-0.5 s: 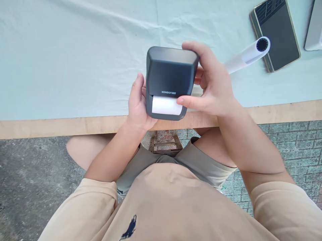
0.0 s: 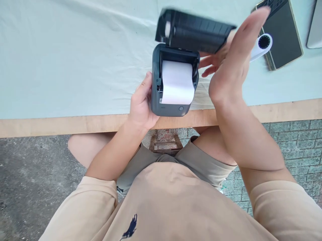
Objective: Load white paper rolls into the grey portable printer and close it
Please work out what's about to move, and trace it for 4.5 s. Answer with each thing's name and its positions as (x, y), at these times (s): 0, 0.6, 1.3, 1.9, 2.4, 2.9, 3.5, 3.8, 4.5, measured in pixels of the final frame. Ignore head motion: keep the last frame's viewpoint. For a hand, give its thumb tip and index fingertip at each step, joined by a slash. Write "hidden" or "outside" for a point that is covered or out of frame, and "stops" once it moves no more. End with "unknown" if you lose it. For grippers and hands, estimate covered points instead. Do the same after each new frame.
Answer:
white paper roll with small core: (178, 76) (174, 74) (219, 30) (209, 51) stops
white paper roll with wide black core: (261, 46) (261, 46) (261, 46) (261, 46) (252, 50) (219, 59) (173, 71) (177, 74) (174, 100)
left hand: (149, 72)/(166, 71) (146, 68)/(165, 63) (148, 69)/(164, 70) (147, 68)/(168, 65) (148, 69)/(167, 67) (149, 67)/(169, 70) (150, 67)/(167, 73) (172, 89)/(170, 73) (165, 78)/(168, 73)
right hand: (257, 26)/(193, 66) (185, 57)/(177, 53) (216, 62)/(203, 38) (197, 66)/(207, 45) (244, 65)/(261, 42) unknown

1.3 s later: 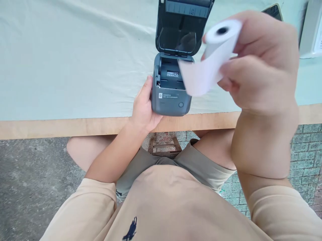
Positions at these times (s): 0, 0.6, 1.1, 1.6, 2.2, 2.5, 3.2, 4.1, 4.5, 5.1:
grey portable printer: (172, 83) (173, 81) (173, 82) (174, 83) (173, 82) (177, 82) (175, 85) (176, 89) (172, 89) (173, 86)
white paper roll with small core: (220, 44) (209, 59) stops
white paper roll with wide black core: (254, 58) (254, 58) (249, 59) (218, 66) (175, 77) (179, 80) (175, 105) (171, 112) (171, 109) (174, 79)
left hand: (150, 74)/(166, 76) (149, 73)/(170, 71) (150, 74)/(169, 73) (152, 73)/(171, 76) (152, 72)/(169, 79) (173, 94)/(172, 79) (167, 84)/(170, 79) (153, 75)/(174, 77) (149, 75)/(171, 74) (149, 73)/(168, 75)
right hand: (217, 71)/(205, 49) (197, 72)/(207, 53) (241, 72)/(257, 52) unknown

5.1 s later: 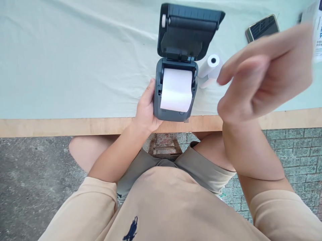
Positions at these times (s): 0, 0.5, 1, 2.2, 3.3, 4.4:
white paper roll with small core: (210, 66) (210, 66) (210, 66) (211, 66) (180, 77) (181, 90)
white paper roll with wide black core: (177, 82) (183, 88) (245, 57) hidden (242, 63) (242, 63)
left hand: (153, 76)/(171, 78) (160, 79)/(175, 82) (154, 76)/(175, 77) (155, 76)/(174, 79) (156, 77)/(171, 78) (175, 100)/(175, 82)
right hand: (229, 58)/(212, 81) (192, 87)/(182, 79) (235, 75)/(240, 48) (207, 72)/(210, 60) (191, 84)/(173, 55) unknown

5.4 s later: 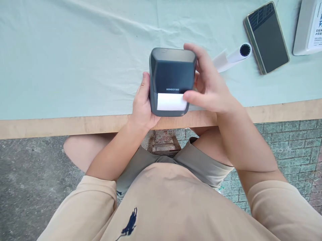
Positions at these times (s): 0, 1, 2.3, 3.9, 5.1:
white paper roll with small core: (172, 101) (187, 77) (203, 62) hidden hidden
white paper roll with wide black core: (237, 56) (237, 56) (237, 56) (228, 47) (178, 69)
left hand: (145, 68)/(171, 71) (155, 70)/(173, 73) (159, 78)/(168, 74) (168, 83)/(169, 70) (172, 83)/(169, 71)
right hand: (182, 96)/(181, 51) (189, 86)/(181, 68) (195, 77)/(205, 62) (208, 59)/(210, 26) (196, 74)/(194, 61)

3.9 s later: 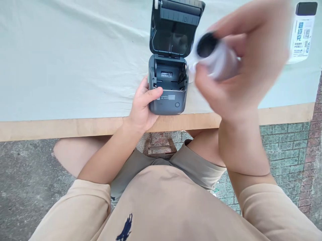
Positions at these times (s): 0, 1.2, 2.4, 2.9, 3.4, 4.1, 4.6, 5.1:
white paper roll with wide black core: (216, 56) (172, 74) (176, 83) (173, 87) (173, 102) (170, 101) (168, 100) (168, 105)
left hand: (163, 87)/(163, 74) (167, 87)/(163, 75) (174, 102)/(166, 77) (174, 103)/(165, 79) (162, 79)/(167, 78) (159, 76)/(173, 81) (157, 76)/(171, 82) (163, 83)/(167, 82)
right hand: (199, 65)/(200, 36) (189, 79)/(187, 67) (205, 74)/(225, 20) (200, 59)/(190, 54) (174, 145)/(170, 151) (148, 221)/(144, 211) (132, 223)/(129, 212) (139, 208)/(139, 197)

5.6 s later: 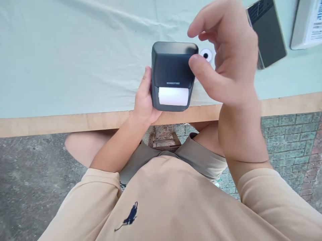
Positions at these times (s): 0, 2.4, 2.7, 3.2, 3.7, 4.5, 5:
white paper roll with small core: (205, 56) (205, 56) (205, 56) (204, 54) (193, 39) (177, 65) (173, 69)
white paper roll with wide black core: (173, 96) (232, 41) (226, 50) stops
left hand: (149, 58)/(173, 65) (149, 64)/(175, 61) stops
right hand: (193, 58)/(186, 50) (219, 56)/(228, 37) (233, 50)/(242, 27) (206, 65)/(211, 51) (201, 54)/(192, 44) (186, 61)/(168, 60) (188, 67)/(168, 59)

